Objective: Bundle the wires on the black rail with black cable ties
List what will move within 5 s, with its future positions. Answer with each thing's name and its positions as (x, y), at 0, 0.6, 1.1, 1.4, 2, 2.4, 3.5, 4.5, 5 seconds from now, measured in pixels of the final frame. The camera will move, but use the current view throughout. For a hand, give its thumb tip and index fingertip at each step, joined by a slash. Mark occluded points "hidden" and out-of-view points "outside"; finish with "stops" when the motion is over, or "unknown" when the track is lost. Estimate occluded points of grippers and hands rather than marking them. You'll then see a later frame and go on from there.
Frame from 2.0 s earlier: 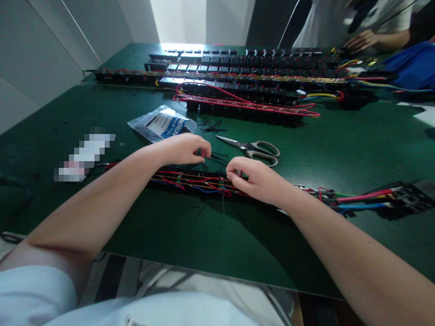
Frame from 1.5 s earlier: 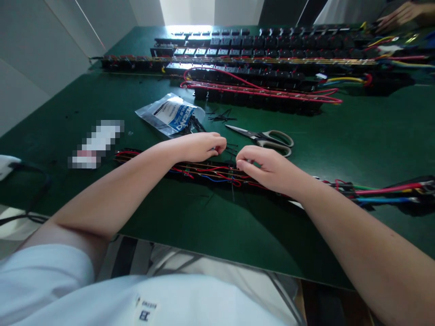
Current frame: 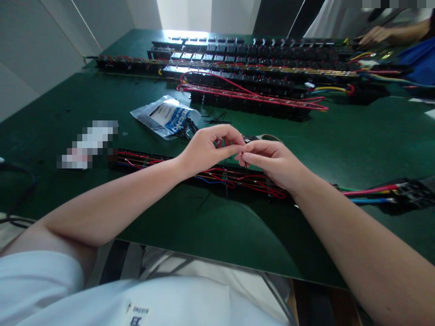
black cable tie: (244, 151) (252, 154) (260, 157) (259, 154) (258, 154) (250, 156) (253, 148) (249, 154) (258, 151)
left hand: (246, 147)/(242, 146) (242, 152)/(241, 154) (244, 186)/(242, 171) (239, 184)/(238, 170) (223, 179)/(223, 169) (215, 179)/(217, 171) (231, 152)/(225, 163) (236, 162)/(231, 165) (222, 151)/(220, 154)
right hand: (240, 156)/(237, 157) (246, 148)/(249, 154) (250, 143)/(253, 148) (251, 142)/(253, 149) (249, 143)/(250, 150) (243, 148)/(243, 155) (249, 143)/(251, 148) (244, 152)/(250, 156) (252, 149)/(258, 152)

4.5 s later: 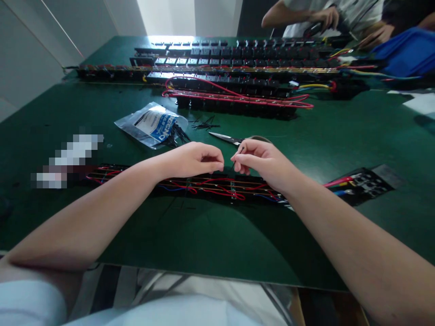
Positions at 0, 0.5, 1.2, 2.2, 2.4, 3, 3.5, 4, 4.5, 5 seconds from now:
black cable tie: (237, 159) (245, 156) (246, 165) (246, 164) (246, 165) (243, 167) (245, 167) (242, 170) (244, 174) (243, 179)
left hand: (224, 168)/(220, 171) (209, 158)/(208, 160) (240, 175)/(239, 176) (238, 177)/(237, 178) (238, 177)/(237, 177) (239, 176)/(236, 178) (239, 175)/(236, 178) (237, 176)/(236, 177) (226, 171)/(237, 178) (226, 179)/(240, 182)
right hand: (231, 158)/(237, 161) (239, 154)/(245, 157) (243, 164)/(246, 166) (246, 159)/(250, 157) (247, 159)/(250, 157) (242, 170)/(244, 168) (246, 166)/(248, 164) (246, 164)/(248, 161) (247, 170)/(250, 165) (247, 179)/(254, 178)

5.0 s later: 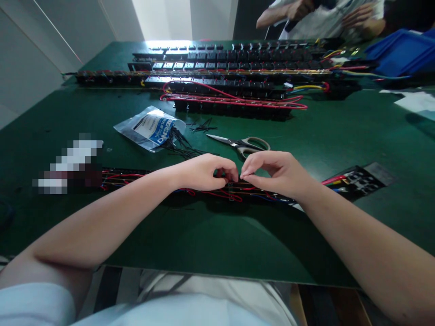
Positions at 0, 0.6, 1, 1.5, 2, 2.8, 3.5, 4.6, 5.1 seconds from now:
black cable tie: (239, 179) (242, 180) (240, 182) (238, 187) (237, 185) (235, 184) (235, 184) stops
left hand: (224, 180)/(237, 183) (231, 207)/(238, 176) (231, 201)/(236, 176) (228, 174)/(240, 170) (225, 169)/(234, 170) (229, 163)/(228, 166) (215, 157)/(206, 155) (220, 168)/(228, 175) (222, 170)/(228, 175)
right hand: (244, 180)/(250, 178) (244, 180)/(251, 181) (243, 182)/(249, 184) (244, 186)/(244, 188) (241, 186)/(241, 187) (240, 185)/(239, 187) (240, 187)/(239, 188) (240, 191)/(239, 193) (239, 190)/(238, 192)

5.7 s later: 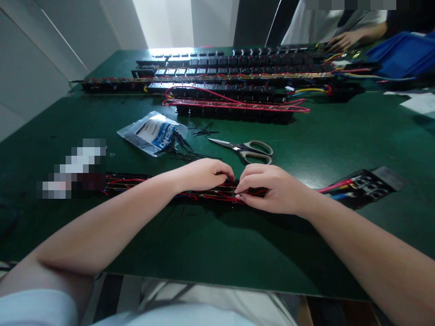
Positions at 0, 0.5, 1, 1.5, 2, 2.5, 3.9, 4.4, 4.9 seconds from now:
black cable tie: (235, 190) (234, 188) (232, 186) (231, 184) (231, 180) (234, 181) stops
left hand: (226, 176)/(234, 182) (226, 176)/(230, 182) (226, 177)/(232, 180) (226, 174)/(233, 175) (228, 170)/(234, 161) (234, 180)/(235, 174) (231, 181)/(234, 181) stops
right hand: (241, 194)/(238, 197) (239, 193)/(239, 196) (242, 190)/(235, 193) (242, 190)/(235, 192) (241, 188)/(240, 192) (239, 185)/(238, 186) (238, 184)/(241, 185) (241, 185)/(244, 187) (241, 183)/(237, 185)

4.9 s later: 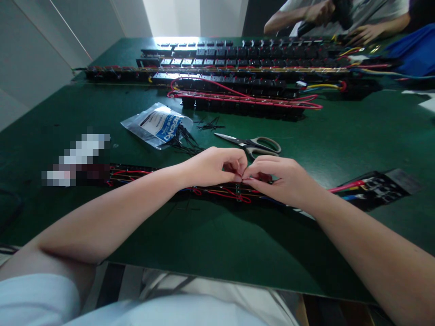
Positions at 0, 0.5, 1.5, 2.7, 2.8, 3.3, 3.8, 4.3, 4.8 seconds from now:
right hand: (248, 180)/(244, 182) (247, 179)/(247, 183) (249, 175)/(249, 179) (260, 175)/(260, 187) (261, 174)/(261, 188) (259, 174)/(260, 187) (260, 178)/(259, 188) (262, 176)/(260, 186) (263, 176)/(260, 187)

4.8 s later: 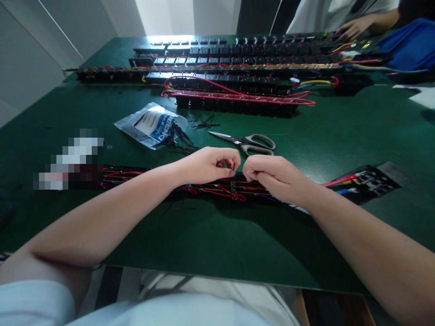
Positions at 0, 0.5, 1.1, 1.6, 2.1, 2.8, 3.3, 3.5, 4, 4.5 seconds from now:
left hand: (233, 173)/(236, 173) (231, 171)/(235, 170) (234, 170)/(236, 169) (233, 170)/(236, 169) (233, 170)/(235, 169) (228, 170)/(231, 168) (232, 169)/(234, 168) (232, 169)/(233, 167) (232, 169)/(233, 167) (234, 164)/(234, 165)

